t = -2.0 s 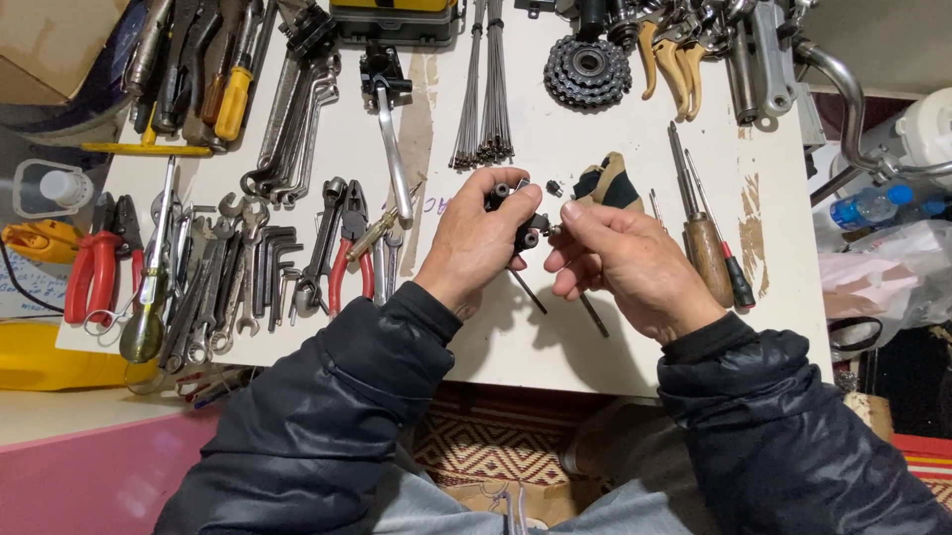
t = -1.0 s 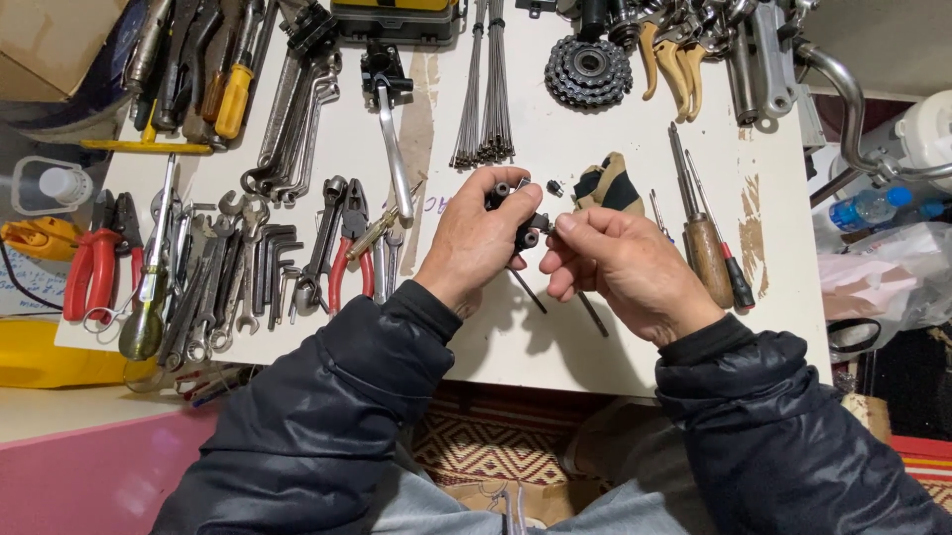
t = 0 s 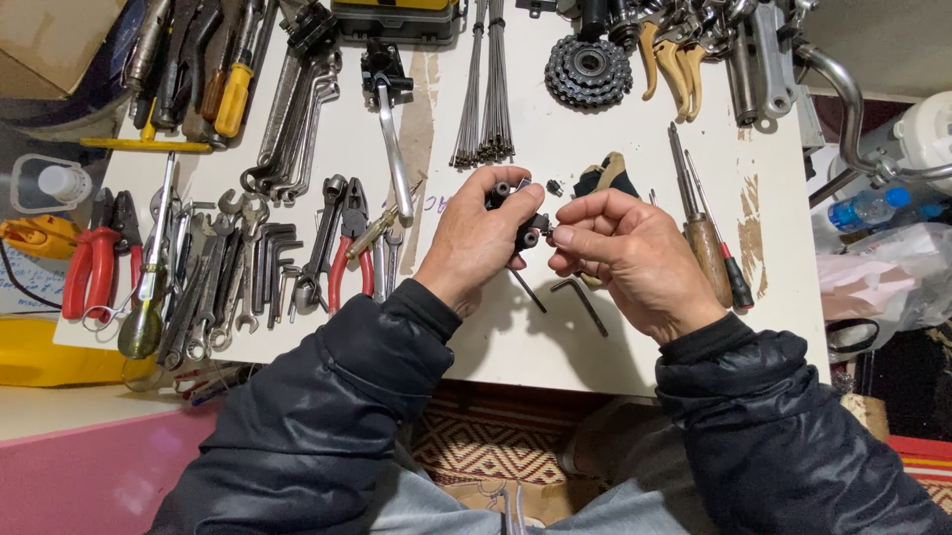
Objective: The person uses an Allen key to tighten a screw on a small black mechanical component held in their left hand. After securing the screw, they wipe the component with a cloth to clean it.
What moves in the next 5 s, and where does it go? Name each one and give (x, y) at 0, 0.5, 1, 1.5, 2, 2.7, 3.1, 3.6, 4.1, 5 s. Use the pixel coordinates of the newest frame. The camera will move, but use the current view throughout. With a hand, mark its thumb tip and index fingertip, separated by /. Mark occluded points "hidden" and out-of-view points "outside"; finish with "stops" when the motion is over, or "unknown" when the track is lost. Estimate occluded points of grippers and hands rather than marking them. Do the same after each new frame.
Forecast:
black brake caliper: (518, 215) (514, 208) (514, 207) (513, 207) (512, 207) (509, 204) (505, 201) (506, 203) (518, 218) (520, 219)
left hand: (536, 192)/(526, 186) (558, 229)/(526, 185) (555, 227)/(523, 182) (553, 230)/(525, 185) (550, 216)/(524, 186) (545, 209)/(520, 180) (541, 203)/(516, 178) (541, 202)/(517, 176) (540, 178)/(528, 181) (509, 152)/(529, 178)
right hand: (556, 233)/(560, 217) (552, 240)/(559, 221) (548, 244)/(551, 225) (547, 245)/(549, 219) (545, 239)/(547, 217) (550, 247)/(541, 236) (555, 254)/(544, 245) (552, 259)/(544, 252) (547, 266)/(546, 268) (564, 218)/(554, 220)

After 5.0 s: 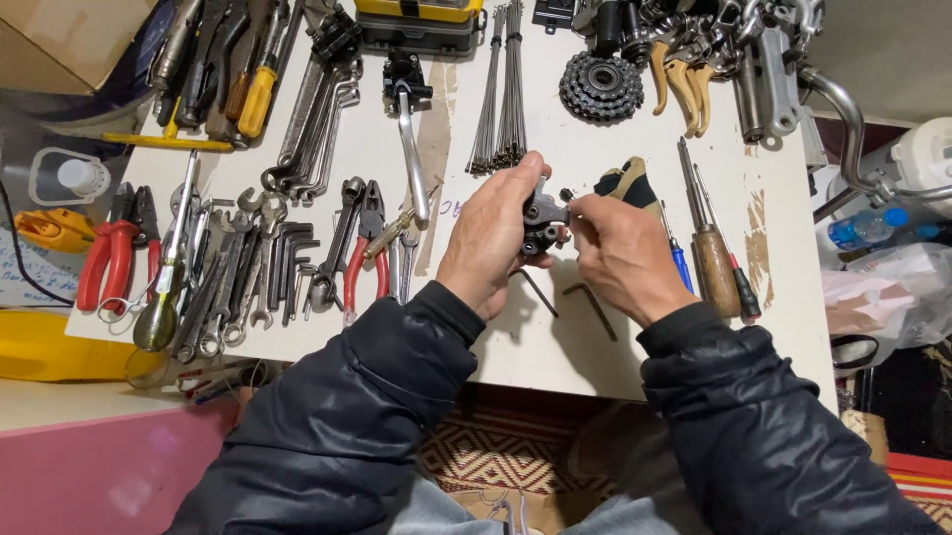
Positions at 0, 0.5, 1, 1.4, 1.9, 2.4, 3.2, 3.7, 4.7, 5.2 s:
black brake caliper: (540, 220) (542, 218) (561, 230) (569, 259) (590, 262) (591, 273) (512, 228) (505, 234) (522, 210) (529, 218)
thicker Allen key: (593, 303) (593, 303) (593, 303) (593, 303) (593, 303) (593, 303) (583, 290) (591, 266) (591, 215) (591, 224)
left hand: (533, 154)/(548, 182) (525, 152)/(551, 174) (557, 162)/(547, 167) (579, 178)/(603, 224) (567, 196)/(615, 196) (573, 217)/(610, 229) (501, 174)/(539, 203) (501, 183)/(519, 195) (526, 185)/(528, 184) (540, 188)/(537, 196)
right hand: (578, 223)/(568, 225) (606, 223)/(593, 216) (577, 271)/(597, 189) (581, 302)/(585, 203) (612, 308)/(611, 214) (614, 312)/(610, 219) (584, 312)/(596, 303) (595, 282)/(588, 249) (580, 215)/(576, 194) (583, 221)/(575, 203)

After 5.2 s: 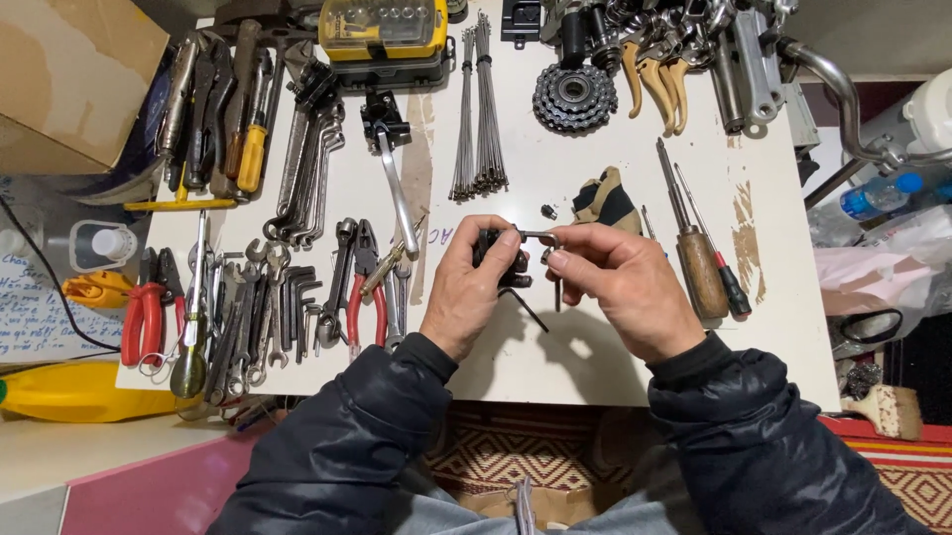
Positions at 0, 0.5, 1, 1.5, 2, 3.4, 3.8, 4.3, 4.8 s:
black brake caliper: (504, 257) (512, 258) (513, 259) (512, 277) (513, 276) (493, 260) (490, 259) (487, 258) (483, 253)
thicker Allen key: (556, 265) (561, 267) (565, 267) (555, 260) (554, 254) (558, 279) (564, 293) (612, 318) hidden
thinner black Allen key: (527, 308) (527, 308) (527, 308) (527, 308) (527, 308) (527, 308) (527, 308) (511, 297) (511, 309)
left hand: (510, 231)/(511, 233) (516, 230)/(524, 226) (521, 229)/(528, 228) (526, 239)/(533, 253) (527, 234)/(534, 247) (482, 201)/(511, 227) (474, 196)/(506, 226) (471, 194)/(501, 226) (467, 192)/(495, 225)
right hand: (551, 259)/(544, 240) (556, 258)/(547, 242) (558, 257)/(548, 241) (564, 270)/(546, 264) (568, 256)/(559, 253) (561, 291)/(558, 283) (568, 303)/(574, 289) (530, 310)/(533, 308) (528, 321)/(528, 315)

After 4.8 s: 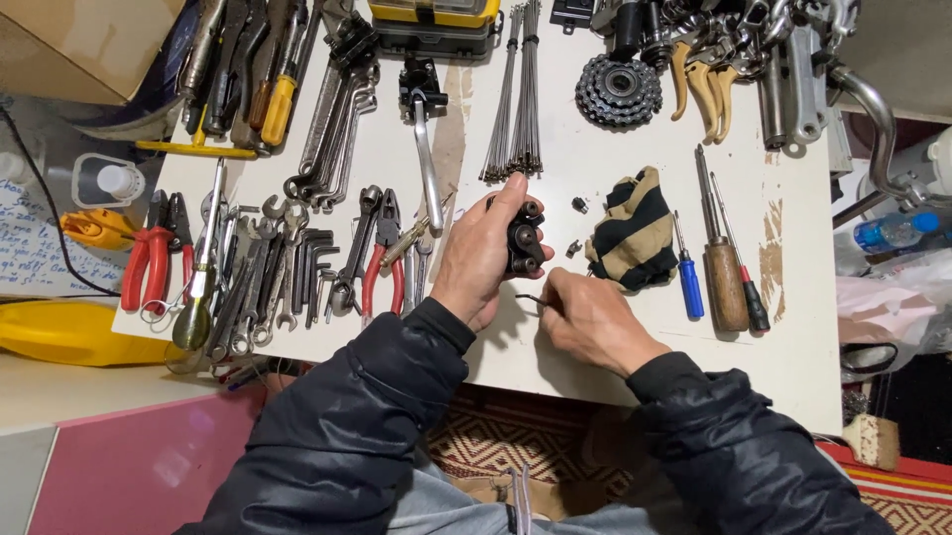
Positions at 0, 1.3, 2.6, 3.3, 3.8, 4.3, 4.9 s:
thinner black Allen key: (534, 300) (572, 267) (576, 267) (576, 273) (577, 271) (580, 265) (592, 268)
left hand: (518, 175)/(538, 212) (518, 170)/(533, 204) (533, 180)/(542, 207) (539, 185)/(541, 208) (539, 187)/(541, 212) (532, 183)/(540, 226) (544, 207)/(548, 212)
right hand: (549, 314)/(548, 308) (563, 265)/(553, 236) (567, 268)/(559, 237) (568, 271)/(551, 246) (565, 271)/(554, 246) (568, 273)/(557, 247) (575, 270)/(564, 243)

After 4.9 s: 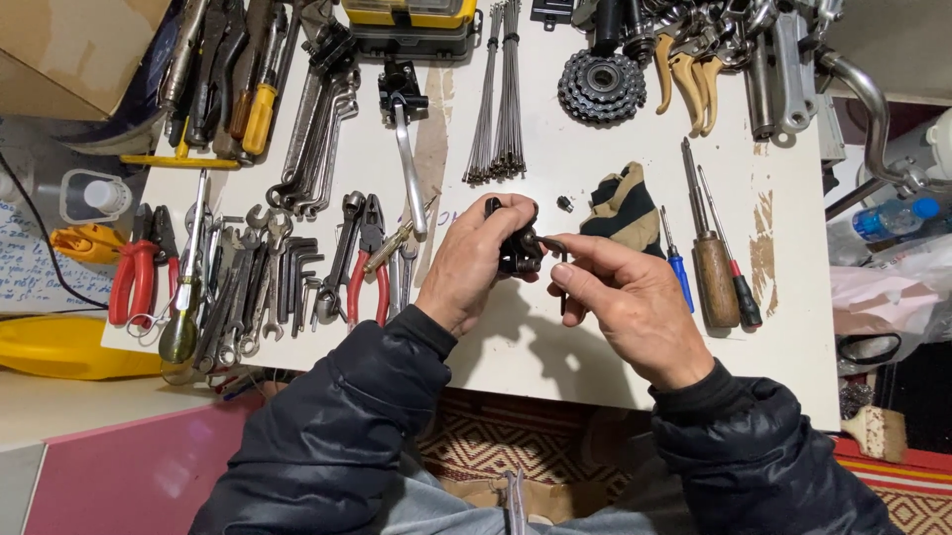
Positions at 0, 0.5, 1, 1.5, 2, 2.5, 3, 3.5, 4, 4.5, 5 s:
black brake caliper: (516, 245) (518, 240) (523, 246) (525, 241) (524, 247) (527, 247) (532, 251) (534, 253) (545, 255) (551, 266) (551, 269)
left hand: (524, 208)/(530, 212) (531, 208)/(536, 211) (538, 206)/(543, 219) (539, 207)/(538, 214) (541, 208)/(541, 225) (542, 203)/(547, 216) (524, 197)/(540, 232) (533, 190)/(545, 232) (527, 198)/(541, 232) (543, 209)/(556, 249) (551, 212)/(557, 254)
right hand: (556, 270)/(545, 243) (559, 270)/(543, 247) (568, 267)/(556, 241) (570, 271)/(555, 245) (571, 273)/(558, 245) (566, 271)/(553, 246) (572, 270)/(551, 272) (574, 268)/(555, 286) (586, 256)/(566, 262) (581, 251)/(580, 296) (582, 251)/(585, 305)

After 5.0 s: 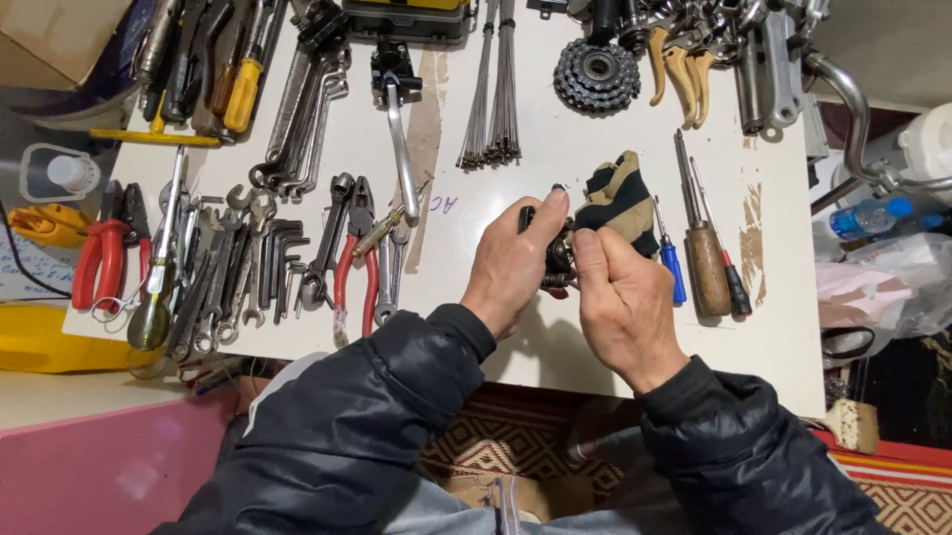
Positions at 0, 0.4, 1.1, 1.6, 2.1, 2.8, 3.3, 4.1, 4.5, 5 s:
black brake caliper: (553, 253) (560, 252) (569, 260) (593, 251) (640, 257) (763, 198) (764, 196) (690, 202) (699, 204) (660, 215)
thinner black Allen key: (578, 247) (579, 251) (617, 256) (645, 259) (703, 261) hidden hidden hidden hidden hidden
black and tan striped cloth: (617, 198) (617, 198) (617, 198) (617, 198) (617, 198) (627, 214) (620, 152) (510, 242) (494, 255) (460, 246)
left hand: (555, 193)/(559, 238) (583, 204)/(575, 225) (580, 196)/(581, 238) (594, 177)/(612, 212) (631, 176)/(645, 210) (616, 246)/(614, 215) (566, 127)/(591, 78) (526, 257)/(489, 216) (501, 217)/(496, 214) (450, 178)/(468, 184)
right hand: (587, 232)/(589, 289) (600, 227)/(583, 277) (594, 235)/(582, 261) (612, 245)/(608, 242) (670, 242)/(659, 242) (821, 189)/(757, 201) (820, 191)/(771, 202) (738, 188)/(685, 202) (754, 192)/(695, 205) (701, 212)/(654, 202)

